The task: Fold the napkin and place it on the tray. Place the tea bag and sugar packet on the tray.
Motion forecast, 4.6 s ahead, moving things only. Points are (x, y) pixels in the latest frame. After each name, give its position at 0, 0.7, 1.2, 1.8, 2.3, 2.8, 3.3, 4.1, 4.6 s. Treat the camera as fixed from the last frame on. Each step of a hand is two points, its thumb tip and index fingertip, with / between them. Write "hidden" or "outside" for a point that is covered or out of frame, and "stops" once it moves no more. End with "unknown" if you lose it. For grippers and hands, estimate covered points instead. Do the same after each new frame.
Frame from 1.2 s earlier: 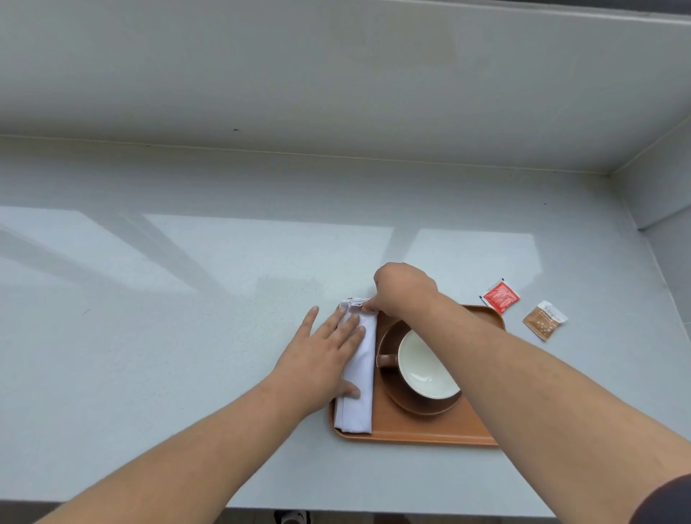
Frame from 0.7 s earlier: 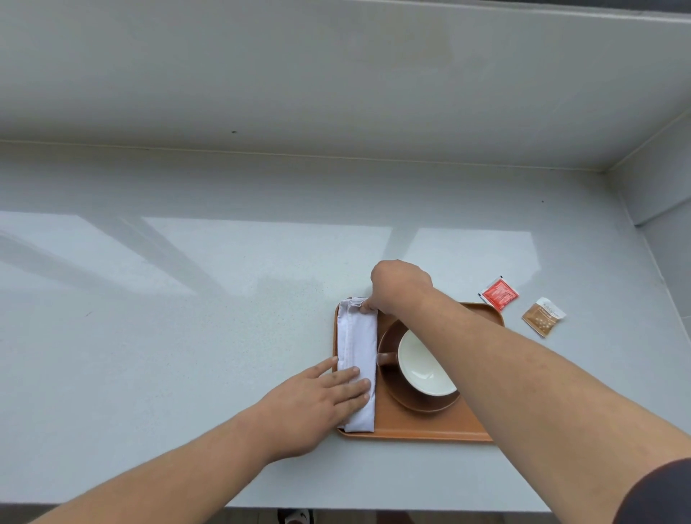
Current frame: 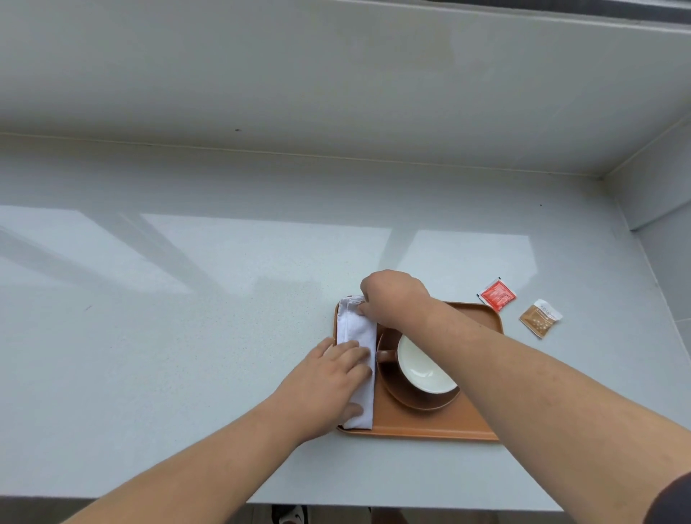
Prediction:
white folded napkin: (357, 362) (357, 363) (356, 362) (357, 363) (367, 388) stops
red tea bag packet: (497, 295) (497, 295) (497, 295) (497, 295) (497, 295) (497, 295) (514, 299) (495, 292) (485, 297)
brown and white sugar packet: (540, 318) (540, 318) (540, 318) (540, 318) (540, 318) (539, 317) (539, 317) (544, 314) (533, 302)
left hand: (358, 411)/(364, 371) (362, 403)/(375, 352) (348, 439)/(371, 410) (362, 422)/(377, 408) (384, 313)/(382, 281) (485, 297)/(488, 283) (510, 300)/(512, 291) (500, 276)/(503, 279) (506, 280)/(490, 280)
right hand: (363, 298)/(377, 303) (348, 299)/(373, 301) (344, 301)/(376, 299) (347, 299)/(373, 303) (410, 288)/(418, 271) (522, 310)/(520, 299) (546, 326)/(556, 314) (568, 311)/(563, 307) (553, 299)/(553, 299)

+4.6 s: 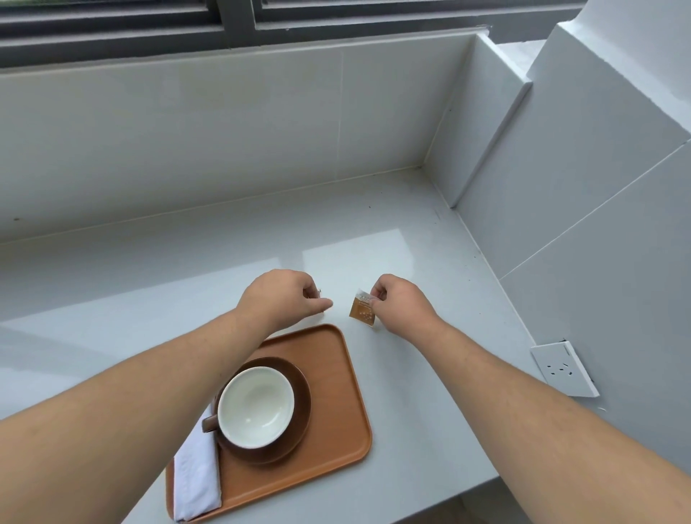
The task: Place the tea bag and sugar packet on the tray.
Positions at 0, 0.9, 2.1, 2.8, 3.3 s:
red tea bag packet: (322, 317) (299, 336) (301, 354) stops
brown and white sugar packet: (364, 308) (332, 330) (328, 348) stops
left hand: (324, 298)/(311, 303) (299, 328)/(292, 330) (305, 340)/(288, 329) (304, 360)/(281, 330) (304, 358)/(282, 332)
right hand: (379, 300)/(376, 301) (338, 317)/(337, 318) (328, 328)/(335, 321) (320, 346)/(345, 323) (321, 345)/(343, 328)

